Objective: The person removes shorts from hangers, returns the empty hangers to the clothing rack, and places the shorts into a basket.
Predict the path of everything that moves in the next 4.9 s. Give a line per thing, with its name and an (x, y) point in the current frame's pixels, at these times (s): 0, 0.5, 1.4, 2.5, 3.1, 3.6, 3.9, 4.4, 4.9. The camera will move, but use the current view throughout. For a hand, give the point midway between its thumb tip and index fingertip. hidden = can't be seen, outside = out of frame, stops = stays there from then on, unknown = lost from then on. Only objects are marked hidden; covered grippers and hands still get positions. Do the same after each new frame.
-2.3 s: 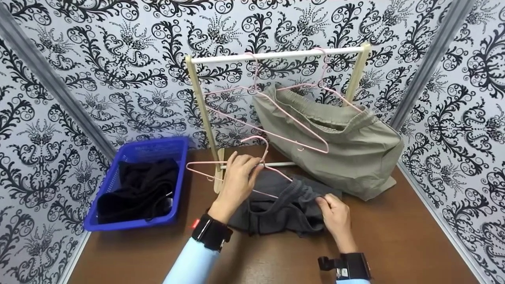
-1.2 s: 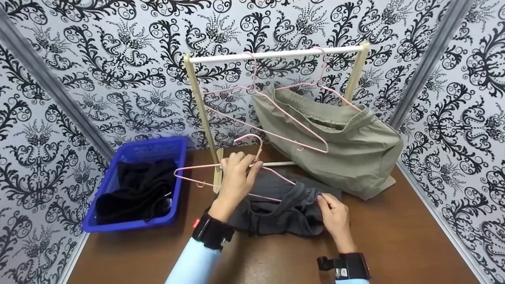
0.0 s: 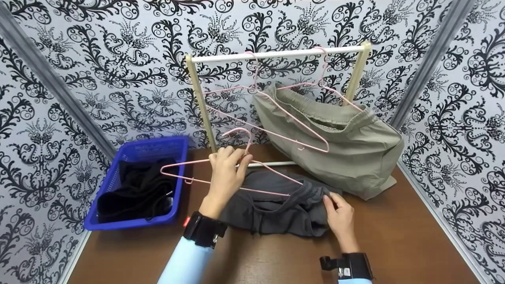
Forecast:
pink hanger: (241, 173) (238, 171) (236, 168) (249, 173) (258, 175) (263, 174) (269, 167) (273, 166) (278, 157)
left hand: (252, 158) (249, 157) (246, 155) (259, 160) (269, 164) (270, 164) (263, 160) (249, 160) (242, 162)
right hand: (327, 197) (329, 200) (330, 204) (331, 195) (322, 199) (329, 200) (333, 200) (337, 199) (343, 195)

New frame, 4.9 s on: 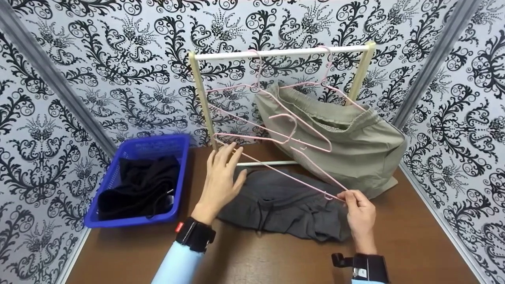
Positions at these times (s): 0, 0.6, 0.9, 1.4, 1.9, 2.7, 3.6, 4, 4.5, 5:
pink hanger: (280, 156) (284, 143) (281, 133) (275, 123) (266, 110) (254, 106) (249, 110) stops
left hand: (244, 161) (241, 164) (240, 165) (239, 166) (239, 167) (238, 168) (241, 170) (245, 171) (253, 177) (260, 187)
right hand: (345, 195) (348, 184) (347, 175) (342, 162) (334, 148) (315, 138) (307, 143) (312, 150) (315, 161) (313, 172)

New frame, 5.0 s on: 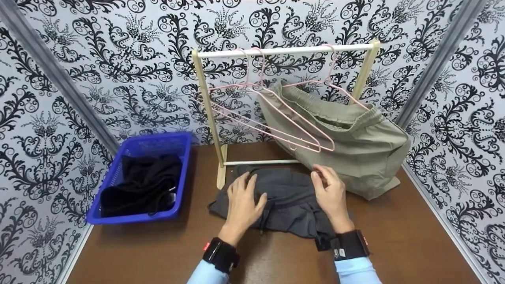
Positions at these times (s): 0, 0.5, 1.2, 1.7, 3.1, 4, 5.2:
dark gray shorts: (285, 203) (285, 203) (285, 203) (285, 203) (280, 198) (276, 199) (265, 184)
left hand: (262, 186) (270, 197) (274, 209) (275, 209) (272, 196) (263, 203) (244, 187)
right hand: (315, 171) (312, 178) (308, 183) (308, 184) (303, 191) (305, 196) (301, 195)

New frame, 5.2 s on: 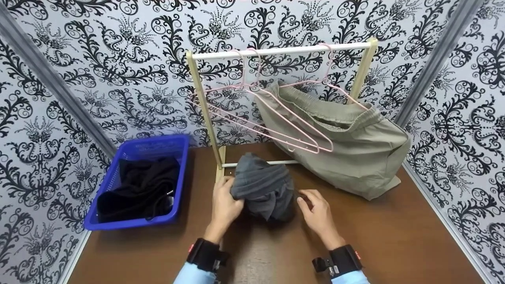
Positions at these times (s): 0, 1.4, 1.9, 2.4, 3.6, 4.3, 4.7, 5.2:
dark gray shorts: (263, 188) (218, 159) (189, 151) (163, 147) (133, 166) (152, 170) (152, 174) (151, 178)
left hand: (242, 190) (194, 166) (166, 157) (142, 156) (113, 181) (145, 187) (153, 194) (160, 196)

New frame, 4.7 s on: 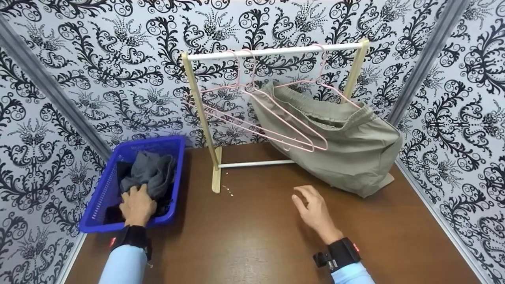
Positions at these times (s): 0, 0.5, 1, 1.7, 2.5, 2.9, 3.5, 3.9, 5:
dark gray shorts: (148, 175) (147, 179) (143, 184) stops
left hand: (150, 195) (156, 197) (162, 186) (206, 168) (241, 171) (250, 172) (257, 167) (258, 164) (261, 164)
right hand: (295, 194) (296, 194) (302, 192) (317, 185) (329, 175) (334, 169) (344, 154) (360, 142) (376, 125)

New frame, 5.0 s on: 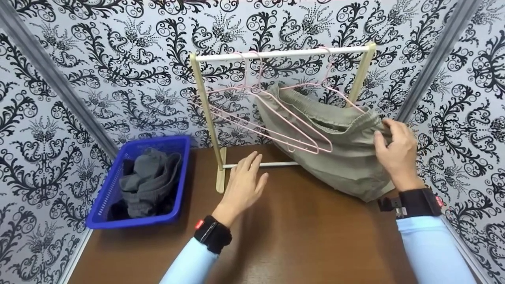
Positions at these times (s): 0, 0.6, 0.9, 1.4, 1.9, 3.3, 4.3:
khaki shorts: (338, 147) (336, 149) (336, 149) (337, 147) (341, 145) (333, 169) (327, 176)
pink hanger: (322, 98) (320, 99) (320, 99) (324, 96) (334, 92) (327, 124) (318, 149)
left hand: (265, 165) (265, 166) (266, 167) (265, 168) (263, 167) (260, 170) (255, 175)
right hand: (382, 128) (378, 127) (380, 126) (386, 125) (394, 125) (381, 153) (370, 173)

